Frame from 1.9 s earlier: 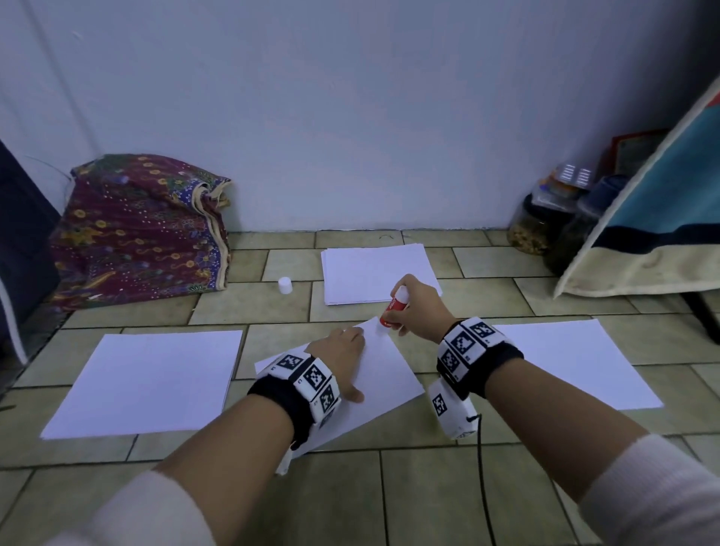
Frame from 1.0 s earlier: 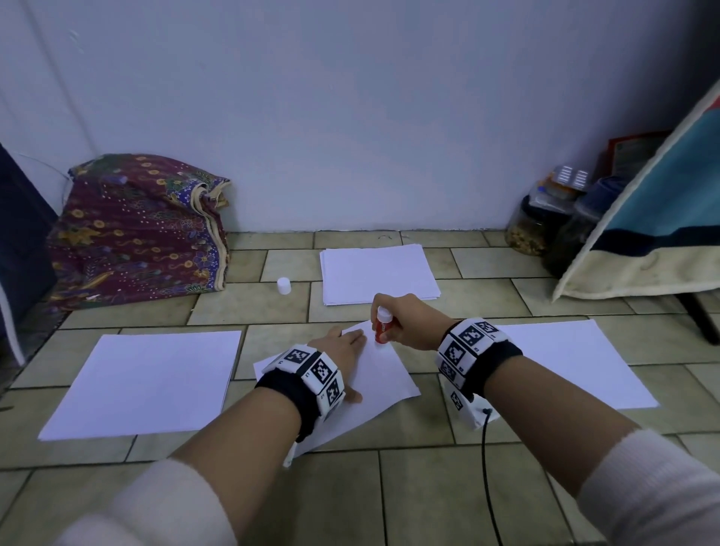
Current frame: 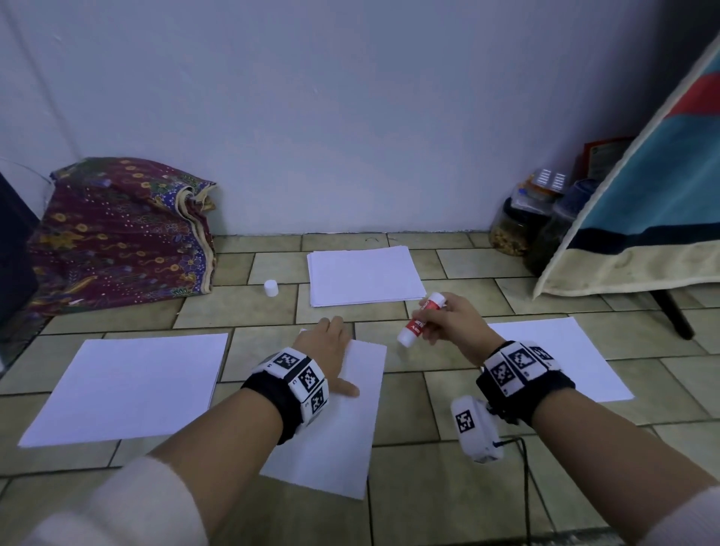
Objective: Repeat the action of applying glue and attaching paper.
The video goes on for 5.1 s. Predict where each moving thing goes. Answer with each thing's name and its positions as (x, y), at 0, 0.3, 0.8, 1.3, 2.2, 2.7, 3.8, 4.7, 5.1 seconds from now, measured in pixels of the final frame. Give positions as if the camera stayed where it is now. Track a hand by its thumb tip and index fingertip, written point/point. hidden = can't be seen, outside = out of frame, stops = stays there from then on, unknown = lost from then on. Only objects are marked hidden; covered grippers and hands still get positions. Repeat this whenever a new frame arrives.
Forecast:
red and white glue stick: (421, 320) (393, 308) (346, 310) (380, 368) (406, 315) (377, 308) (425, 357) (355, 305) (374, 342)
white paper sheet: (332, 414) (343, 402) (341, 398) (341, 396) (340, 386) (348, 387) (350, 387) (353, 395) (355, 395)
left hand: (357, 391)/(347, 339) (353, 386)/(344, 335) (348, 378)/(335, 324) (350, 379)/(334, 328) (352, 378)/(358, 338) (362, 376)/(359, 334) (356, 378)/(355, 339) (349, 365)/(338, 333) (350, 366)/(338, 334)
right hand: (413, 316)/(421, 308) (390, 300)/(399, 301) (350, 309)/(347, 299) (383, 368)/(375, 357) (404, 307)/(413, 304) (381, 307)/(379, 298) (422, 353)/(424, 345) (359, 303)/(357, 296) (378, 341)/(371, 336)

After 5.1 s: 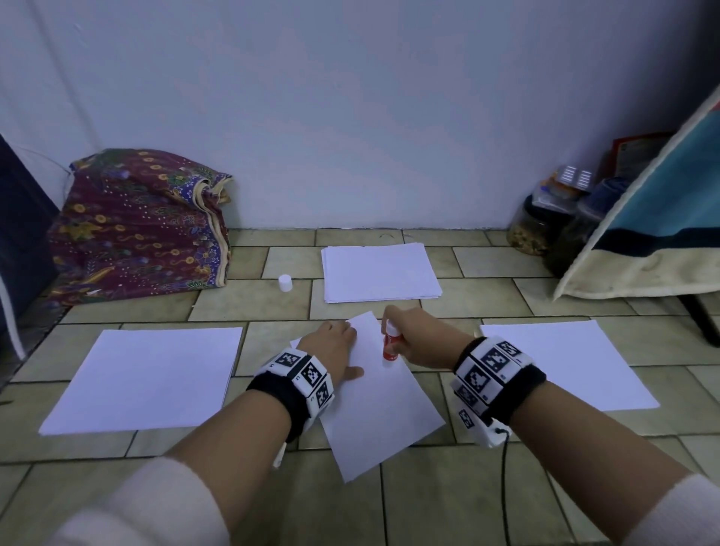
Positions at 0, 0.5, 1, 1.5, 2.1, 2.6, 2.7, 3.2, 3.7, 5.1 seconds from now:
red and white glue stick: (390, 341) (444, 381) (385, 285) (303, 292) stops
white paper sheet: (369, 394) (366, 395) (370, 374) (366, 372) (366, 372) (366, 372) (366, 372) (375, 362) (361, 371) hidden
white paper sheet: (571, 364) (571, 364) (571, 364) (571, 364) (571, 364) (571, 364) (570, 366) (572, 352) (445, 349) (388, 365)
left hand: (364, 365)/(352, 331) (321, 361)/(346, 332) (341, 379)/(316, 338) (332, 377)/(312, 331) (323, 375)/(314, 333) (330, 378)/(314, 331) (326, 382)/(314, 333) (324, 399)/(315, 335) (323, 413)/(315, 338) (323, 410)/(315, 340)
right hand: (393, 340)/(387, 335) (440, 381)/(441, 370) (385, 282)/(379, 286) (307, 302)/(309, 290) (332, 304)/(339, 272) (510, 393)/(519, 329) (513, 399)/(519, 332) (552, 337)/(539, 313) (409, 340)/(406, 310) (332, 350)/(353, 334)

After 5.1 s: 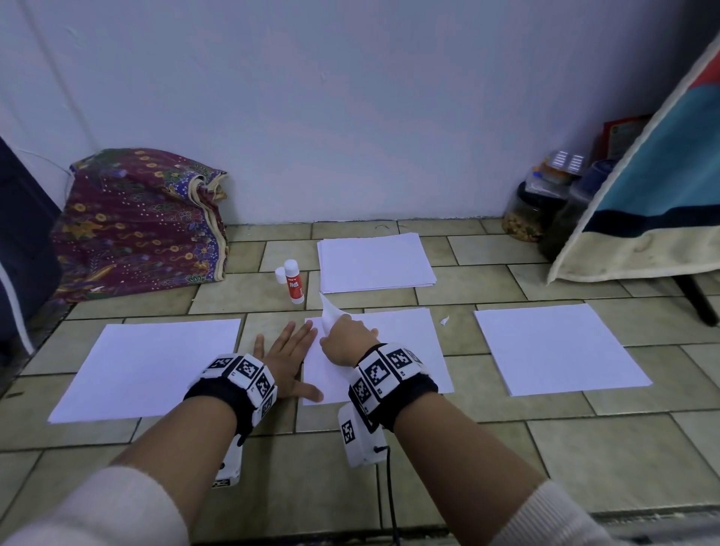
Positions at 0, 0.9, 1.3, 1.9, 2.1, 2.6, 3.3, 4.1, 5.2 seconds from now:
left hand: (320, 397)/(311, 329) (320, 397)/(311, 329) (320, 398)/(310, 329) (320, 397)/(310, 329) (321, 397)/(310, 328) (320, 398)/(311, 329) (322, 397)/(295, 324) (324, 381)/(298, 320) (320, 394)/(314, 327)
right hand: (327, 338)/(348, 323) (328, 338)/(347, 325) (324, 338)/(347, 323) (323, 334)/(344, 329) (324, 334)/(344, 329) (325, 337)/(345, 328) (322, 353)/(331, 334) (333, 369)/(333, 334) (389, 345)/(396, 319)

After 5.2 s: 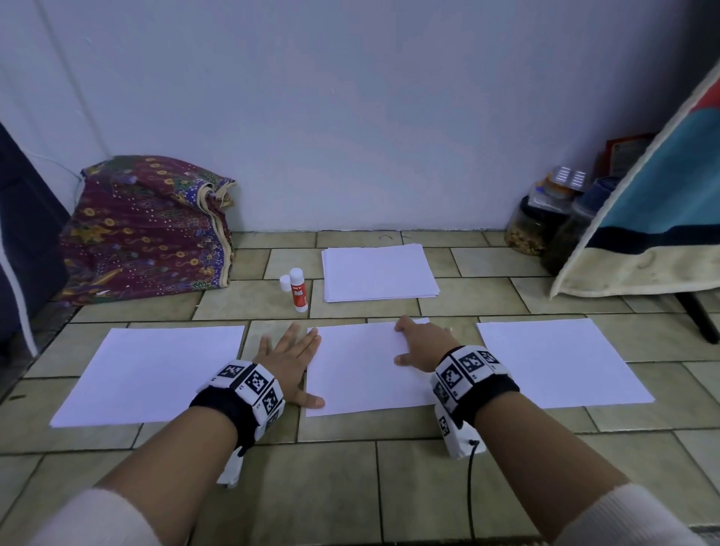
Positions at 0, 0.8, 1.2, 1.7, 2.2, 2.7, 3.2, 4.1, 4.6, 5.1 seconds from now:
white paper sheet: (374, 365) (367, 406) (371, 398) (377, 396) (390, 376) (377, 371) (375, 394) (385, 395) (371, 374) (371, 367)
left hand: (322, 404)/(317, 336) (344, 388)/(341, 374) (341, 396)/(329, 335) (339, 395)/(325, 337) (340, 407)/(320, 332) (340, 403)/(312, 334) (329, 365)/(303, 362) (350, 399)/(330, 341) (334, 402)/(321, 336) (329, 410)/(311, 329)
right hand: (391, 356)/(398, 330) (348, 381)/(359, 353) (345, 388)/(329, 332) (380, 362)/(389, 328) (337, 375)/(335, 356) (387, 346)/(393, 320) (396, 342)/(390, 324) (372, 368)/(381, 327) (359, 383)/(349, 333) (410, 392)/(419, 310)

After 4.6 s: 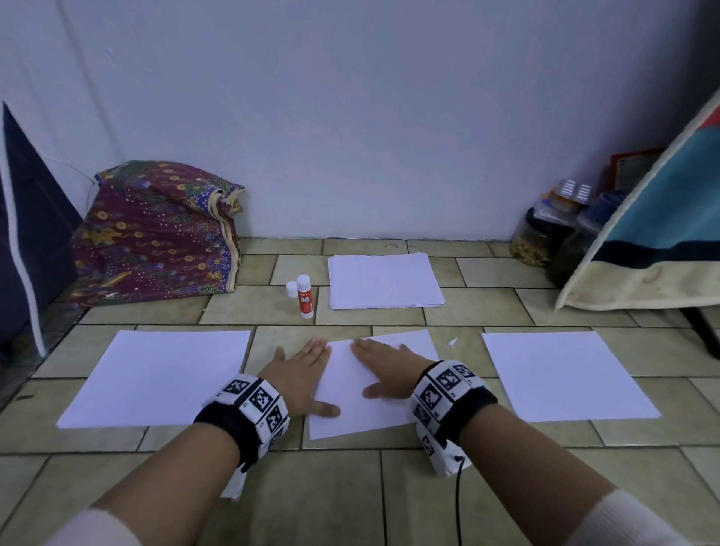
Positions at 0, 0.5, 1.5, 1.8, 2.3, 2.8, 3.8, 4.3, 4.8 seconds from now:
white paper sheet: (377, 382) (377, 375) (404, 302) (394, 263) (381, 279) stops
white paper sheet: (161, 377) (161, 377) (161, 377) (161, 377) (161, 377) (161, 377) (161, 377) (162, 375) (184, 338)
left hand: (339, 410)/(327, 343) (335, 417)/(317, 335) (343, 419)/(314, 336) (344, 407)/(316, 333) (331, 414)/(315, 338) (328, 415)/(314, 339) (327, 409)/(315, 345) (232, 401)/(205, 351) (200, 330)/(195, 315)
right hand: (364, 391)/(354, 340) (415, 401)/(425, 319) (451, 315)/(439, 291) (435, 275)/(427, 254) (424, 288)/(413, 274) (421, 283)/(411, 271) (432, 454)/(452, 348) stops

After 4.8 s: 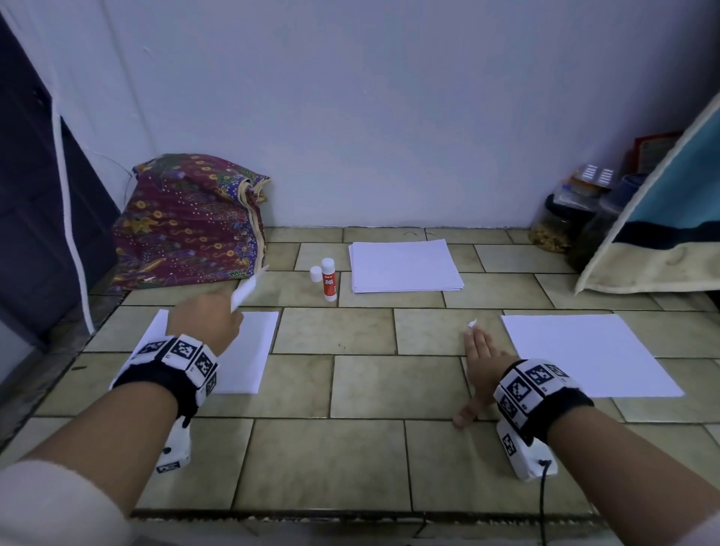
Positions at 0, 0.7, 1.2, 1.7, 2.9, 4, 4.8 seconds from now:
red and white glue stick: (328, 279) (328, 279) (328, 279) (331, 277) (400, 288) (424, 332) (434, 291)
white paper sheet: (219, 315) (352, 354) (358, 353) (357, 356) (369, 361) (368, 359) (379, 370)
left hand: (234, 307)/(229, 294) (409, 374)/(373, 348) (367, 383)/(351, 323) (365, 387)/(353, 327) (382, 372)/(378, 314) (383, 374)/(386, 321) (389, 358)/(381, 319)
right hand: (451, 424)/(472, 328) (461, 419)/(469, 328) (387, 300)/(397, 289) (330, 271)/(338, 272) (396, 290)/(399, 281) (425, 336)/(418, 326) (429, 282)/(438, 282)

